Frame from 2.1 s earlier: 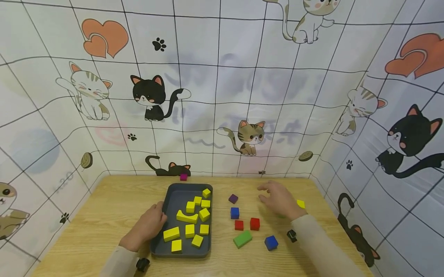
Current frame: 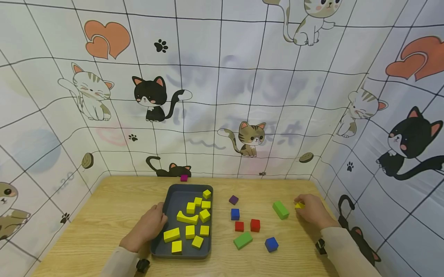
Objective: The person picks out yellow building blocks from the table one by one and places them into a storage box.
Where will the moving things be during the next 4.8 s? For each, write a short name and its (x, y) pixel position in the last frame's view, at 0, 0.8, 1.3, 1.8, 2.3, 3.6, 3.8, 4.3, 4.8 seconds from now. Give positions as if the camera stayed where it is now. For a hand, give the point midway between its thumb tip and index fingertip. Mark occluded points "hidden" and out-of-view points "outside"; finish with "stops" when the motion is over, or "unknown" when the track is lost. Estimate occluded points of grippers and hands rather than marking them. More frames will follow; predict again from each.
small yellow cube block: (299, 205) (291, 198) (277, 193) (258, 189) (237, 188) (194, 196) (190, 197) (182, 201) (180, 206)
right hand: (299, 206) (291, 198) (276, 194) (256, 190) (236, 190) (194, 198) (190, 200) (181, 204) (179, 206)

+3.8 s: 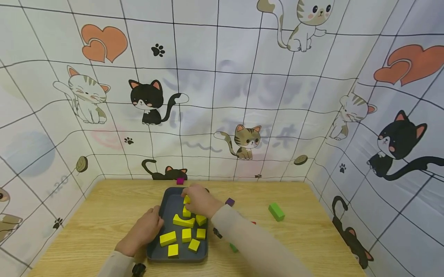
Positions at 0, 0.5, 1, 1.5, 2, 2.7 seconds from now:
small yellow cube block: (187, 199) (178, 204) (177, 209) stops
right hand: (186, 202) (177, 207) (175, 209) (177, 208) (187, 206) (212, 202)

